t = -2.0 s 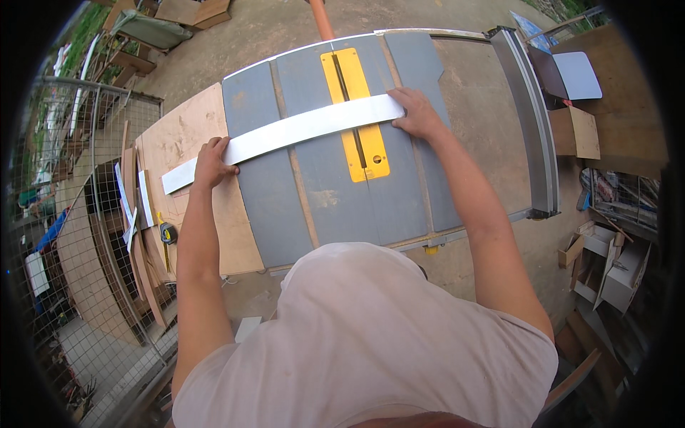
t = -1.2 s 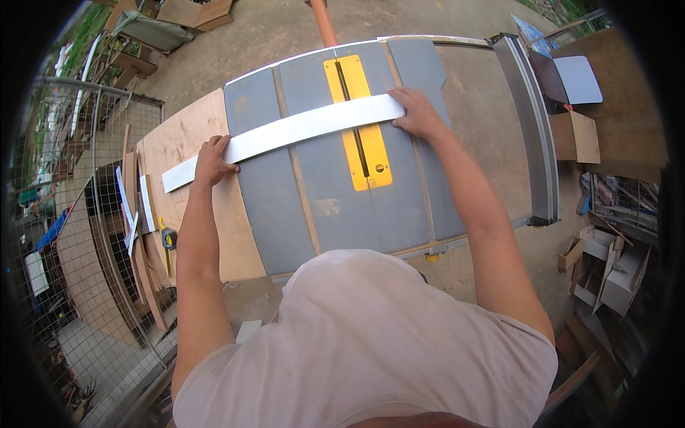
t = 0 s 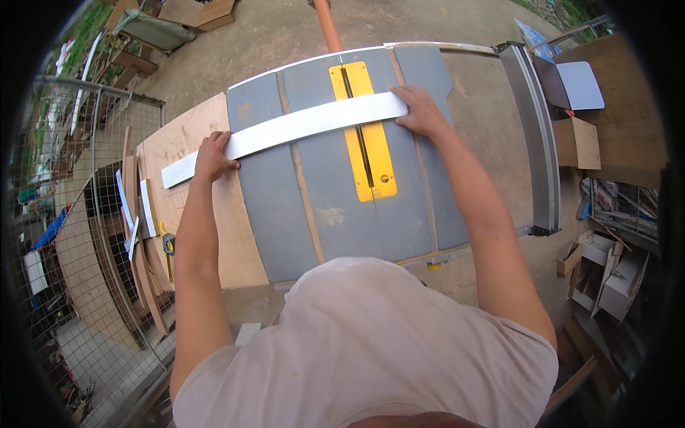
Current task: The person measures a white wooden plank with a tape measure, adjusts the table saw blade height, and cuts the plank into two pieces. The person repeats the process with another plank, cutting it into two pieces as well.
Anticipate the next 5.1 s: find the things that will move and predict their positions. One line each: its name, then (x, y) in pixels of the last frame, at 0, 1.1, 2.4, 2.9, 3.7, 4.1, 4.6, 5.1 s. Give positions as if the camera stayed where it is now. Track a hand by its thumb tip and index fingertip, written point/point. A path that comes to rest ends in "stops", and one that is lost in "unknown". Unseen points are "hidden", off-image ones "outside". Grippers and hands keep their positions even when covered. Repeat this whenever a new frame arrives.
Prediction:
white laminated plywood plank: (285, 128) (285, 125) (281, 105) (290, 76) (307, 161) (315, 209) (311, 210) (309, 215)
left hand: (236, 167)/(230, 133) (235, 165)/(229, 130) (232, 146)/(227, 113) (217, 124)/(226, 118) (215, 196)/(202, 157) (205, 198)/(187, 221) (200, 201)/(184, 225) (201, 207)/(187, 230)
right hand: (399, 120)/(394, 90) (398, 118)/(394, 87) (392, 96)/(388, 68) (412, 31)/(409, 39) (477, 164)/(483, 124) (491, 187)/(494, 209) (489, 188)/(491, 211) (484, 190)/(486, 214)

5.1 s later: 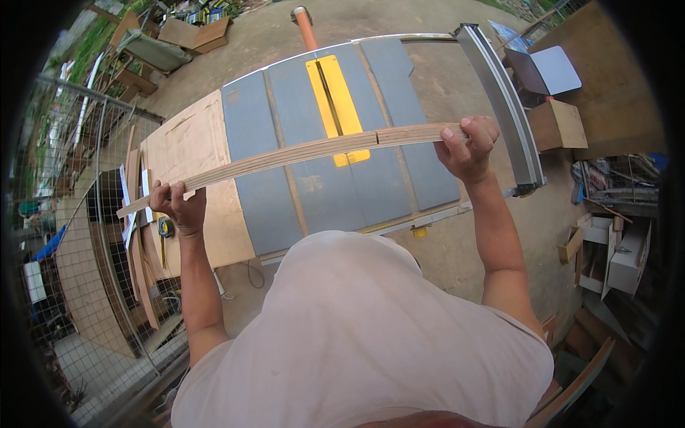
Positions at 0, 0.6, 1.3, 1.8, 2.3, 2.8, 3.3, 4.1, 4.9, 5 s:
white laminated plywood plank: (283, 156) (271, 198) (221, 232) (217, 233) (222, 233) (232, 209) (231, 210) (237, 208) stops
left hand: (195, 175)/(180, 184) (213, 224)/(207, 198) (185, 261)/(184, 238) (188, 261)/(184, 236) (254, 242)/(233, 216) (240, 218)/(227, 198) (246, 218)/(229, 193) (249, 218)/(231, 195) stops
right hand: (439, 127)/(438, 134) (414, 178)/(403, 152) (307, 209)/(295, 186) (304, 204)/(293, 182) (351, 267)/(353, 268) (364, 211)/(365, 209) (352, 223)/(353, 221) (326, 233)/(327, 225) (312, 231)/(311, 219) (325, 230)/(328, 226)

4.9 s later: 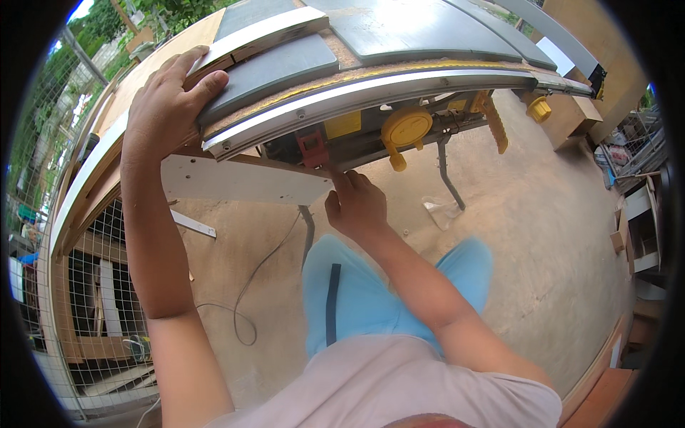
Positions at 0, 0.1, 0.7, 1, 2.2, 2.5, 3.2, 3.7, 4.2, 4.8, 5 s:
white laminated plywood plank: (198, 66) (197, 64) (174, 50) (174, 50) (138, 111) (137, 110) (205, 49) (149, 128) (142, 133) (159, 130) (165, 117)
left hand: (223, 74)/(200, 49) (218, 73)/(198, 49) (208, 68)/(195, 48) (212, 69)/(200, 51) (191, 52)/(196, 49) (192, 60)/(200, 48) (232, 78)/(231, 37) (243, 75)/(243, 41) (235, 76)/(241, 36) (235, 81)/(230, 50) (212, 94)/(209, 59)
right hand: (339, 194)/(338, 160) (365, 177)/(375, 153) (382, 158)/(396, 145) stops

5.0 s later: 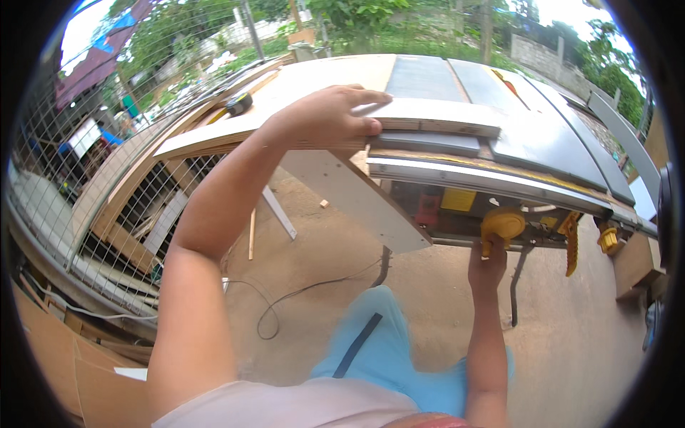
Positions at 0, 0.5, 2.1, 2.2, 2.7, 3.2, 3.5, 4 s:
white laminated plywood plank: (310, 118) (369, 113) (475, 118) stops
black and yellow tape measure: (239, 104) (239, 104) (240, 56) (245, 55) hidden hidden hidden hidden
left hand: (380, 126)/(384, 97) (373, 131)/(368, 92) (240, 65)/(242, 44) (237, 65)/(245, 40) outside (517, 18)/(509, 18) (512, 19)/(505, 19) (510, 19)/(506, 21)
right hand: (477, 243)/(488, 236) (472, 241)/(485, 236) (475, 240)/(485, 235) (475, 241)/(485, 235) (468, 245)/(483, 235) (459, 246)/(472, 236) (464, 241)/(475, 234) (466, 241)/(478, 231)

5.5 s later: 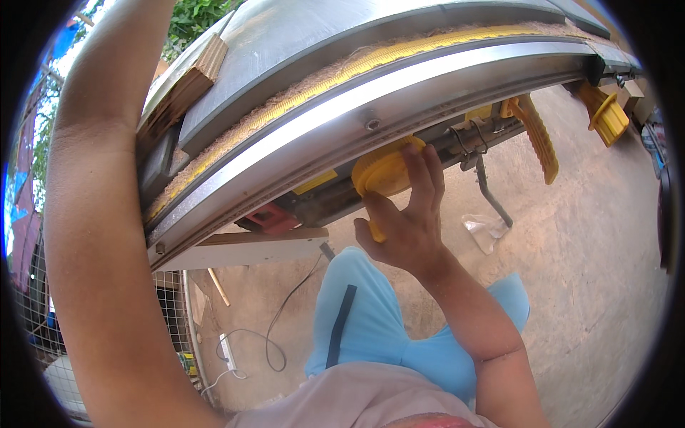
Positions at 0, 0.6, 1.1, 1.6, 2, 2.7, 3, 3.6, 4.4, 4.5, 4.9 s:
right hand: (365, 212)/(368, 195) (364, 210)/(370, 194) (365, 209)/(367, 193) (366, 192)/(354, 176) (362, 193)/(352, 175) (348, 190)/(357, 159) (342, 188)/(378, 142) (351, 159)/(406, 136) (366, 155)/(417, 131) (366, 155)/(417, 135) (366, 156)/(417, 137)

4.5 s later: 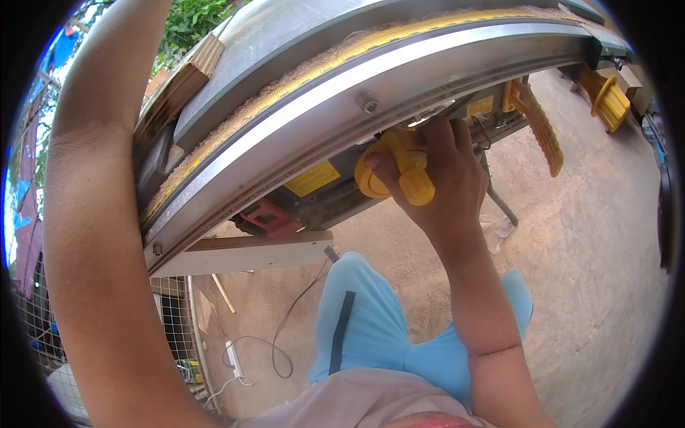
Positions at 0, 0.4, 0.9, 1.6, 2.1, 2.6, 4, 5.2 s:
white laminated plywood plank: (171, 88) (171, 88) (171, 88) (171, 88) (171, 88) (171, 88) (171, 88) (94, 188)
black and yellow tape measure: hidden hidden hidden hidden hidden hidden (88, 83) (95, 199)
left hand: outside outside outside outside outside outside (83, 100)/(98, 59) (132, 265)/(131, 215)
right hand: (368, 154)/(419, 132) (368, 154)/(419, 134) (368, 155)/(420, 136) (370, 154)/(419, 130) (371, 154)/(417, 128) (370, 154)/(419, 136) (384, 150)/(422, 107) (350, 346)/(352, 300)

